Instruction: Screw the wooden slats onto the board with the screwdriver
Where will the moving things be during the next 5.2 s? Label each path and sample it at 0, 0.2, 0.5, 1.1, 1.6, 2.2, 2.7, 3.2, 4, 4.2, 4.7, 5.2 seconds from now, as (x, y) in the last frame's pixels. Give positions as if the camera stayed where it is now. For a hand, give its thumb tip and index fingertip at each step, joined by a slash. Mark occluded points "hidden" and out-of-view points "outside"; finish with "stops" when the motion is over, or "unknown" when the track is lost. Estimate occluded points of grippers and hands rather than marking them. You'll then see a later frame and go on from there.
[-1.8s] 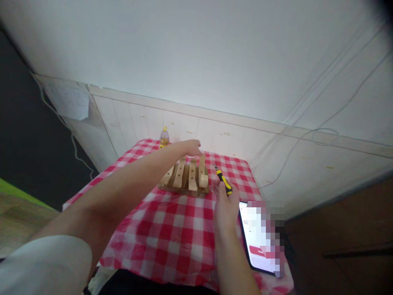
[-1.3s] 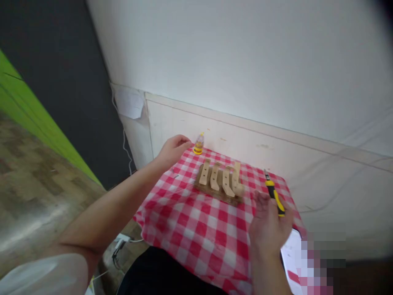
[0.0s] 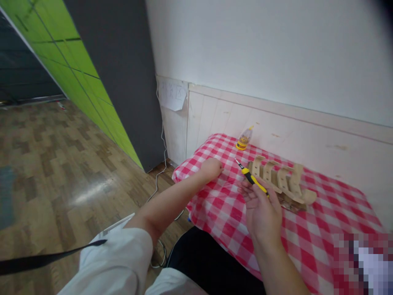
yellow and black screwdriver: (252, 178) (246, 178) (260, 182) outside (356, 178) (333, 186) (318, 188) (312, 182) (320, 186) (328, 186) (341, 192) (341, 190)
curved wooden slat: (300, 185) (300, 185) (300, 185) (300, 185) (300, 185) (300, 185) (298, 178) (296, 179) (304, 181) (311, 184) (326, 188) (317, 191)
left hand: (224, 169)/(220, 171) (222, 170)/(220, 171) (229, 162)/(226, 165) (314, 160)/(303, 164) (333, 162)/(320, 167) (315, 171)/(309, 175) (309, 176)/(304, 181) (319, 178)/(312, 185) (325, 181)/(318, 186) (322, 179)/(316, 183) (314, 172)/(304, 175) (311, 172)/(302, 175)
right hand: (254, 184)/(257, 180) (250, 183)/(253, 180) (262, 187)/(264, 180) outside outside/(376, 186) (353, 175)/(330, 175) (330, 173)/(319, 176) (328, 170)/(311, 171) (330, 172)/(318, 173) (342, 173)/(329, 174) (358, 178)/(352, 183) (335, 173)/(332, 183)

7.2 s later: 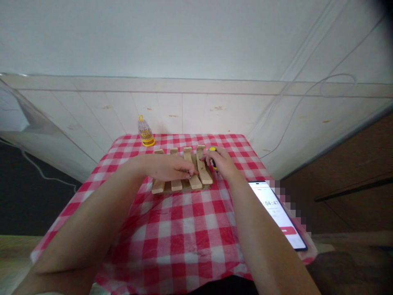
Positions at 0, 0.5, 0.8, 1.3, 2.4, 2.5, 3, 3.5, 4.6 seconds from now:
yellow and black screwdriver: (214, 161) (213, 161) (212, 160) (211, 160) (200, 157) (200, 158) (198, 158) (195, 158) (193, 160)
left hand: (188, 176)/(190, 183) (190, 173)/(192, 177) (190, 170)/(191, 174) (189, 170)/(189, 174) (188, 167)/(185, 169) (188, 167)/(185, 169) (187, 167)/(186, 170) (186, 168)/(186, 170) (185, 169)/(188, 169)
right hand: (205, 152)/(208, 160) (205, 151)/(207, 160) (203, 151)/(208, 160) (202, 150)/(207, 160) (196, 149)/(201, 156) (196, 150)/(201, 157) (192, 154)/(192, 144) (194, 153)/(192, 149) (190, 155)/(190, 154)

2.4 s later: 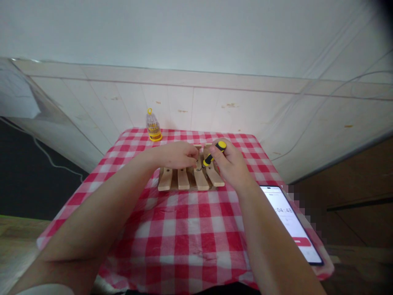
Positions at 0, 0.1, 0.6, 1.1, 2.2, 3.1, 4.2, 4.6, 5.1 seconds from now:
yellow and black screwdriver: (212, 156) (211, 157) (209, 156) (206, 156) (204, 158) (206, 158) (208, 157) (229, 163) (220, 164)
left hand: (197, 165)/(193, 167) (197, 165)/(193, 166) (196, 165)/(194, 168) (195, 166)/(194, 168) (193, 167)/(196, 167) (194, 167)/(197, 168) (195, 166)/(193, 168) (192, 156)/(191, 160) (198, 151)/(199, 154)
right hand: (208, 146)/(212, 154) (208, 147)/(212, 155) (203, 151)/(204, 140) (205, 151)/(203, 146) (201, 153)/(201, 151) (199, 152)/(203, 149) (206, 150)/(207, 143) (229, 142)/(230, 148) (209, 159)/(213, 153)

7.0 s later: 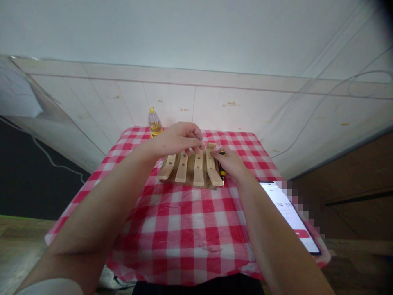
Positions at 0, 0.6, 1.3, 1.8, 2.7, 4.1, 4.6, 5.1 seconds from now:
yellow and black screwdriver: (222, 166) (224, 169) (224, 170) (232, 167) (231, 165) (221, 161) (221, 160) (235, 157)
curved wooden slat: (212, 166) (213, 172) (215, 176) (216, 174) (221, 175) (213, 173) stops
wooden board with attached slats: (190, 168) (190, 173) (194, 174) (194, 174) (196, 174) (192, 174) stops
left hand: (202, 145)/(202, 145) (199, 170)/(201, 173) (215, 155)/(211, 156) (210, 167)/(207, 167) (213, 158)/(211, 163) (202, 160)/(209, 163) (201, 161)/(207, 166) (201, 161)/(210, 161)
right hand: (210, 153)/(211, 155) (211, 157)/(214, 157) (209, 160)/(214, 159) (222, 151)/(223, 154) (216, 155)/(213, 157) (214, 162)/(207, 160) (212, 162)/(208, 162) (233, 142)/(224, 135)

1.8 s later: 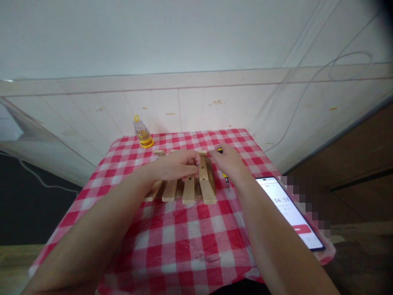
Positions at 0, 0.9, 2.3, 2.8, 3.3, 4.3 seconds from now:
yellow and black screwdriver: (223, 168) (221, 166) (212, 163) (212, 162) (224, 158) (219, 141)
left hand: (200, 171)/(197, 171) (201, 161)/(201, 167) (192, 164)/(201, 166) (192, 165)/(199, 169) (191, 166)/(202, 164) (193, 165)/(202, 162)
right hand: (212, 152)/(213, 156) (205, 158)/(202, 160) (204, 164)/(198, 163) (203, 165)/(199, 165) (219, 142)/(211, 136) (224, 137)/(228, 121)

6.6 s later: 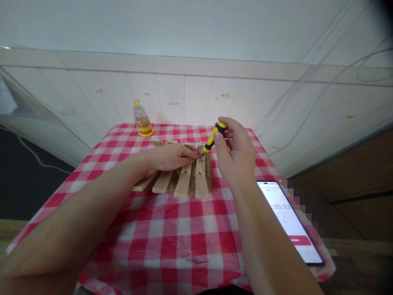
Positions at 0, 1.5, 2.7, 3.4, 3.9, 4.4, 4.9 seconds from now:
yellow and black screwdriver: (212, 139) (212, 141) (204, 148) (212, 142) (208, 145) stops
left hand: (190, 161)/(200, 160) (189, 160)/(199, 160) (192, 161)/(199, 164) (198, 170)/(202, 159) (200, 173)/(200, 164) (200, 163)/(202, 164) (199, 160)/(200, 165)
right hand: (217, 134)/(215, 120) (217, 137)/(215, 123) (205, 147)/(192, 133) (213, 137)/(205, 126) (212, 138)/(202, 123) (215, 138)/(202, 122) (208, 137)/(203, 130)

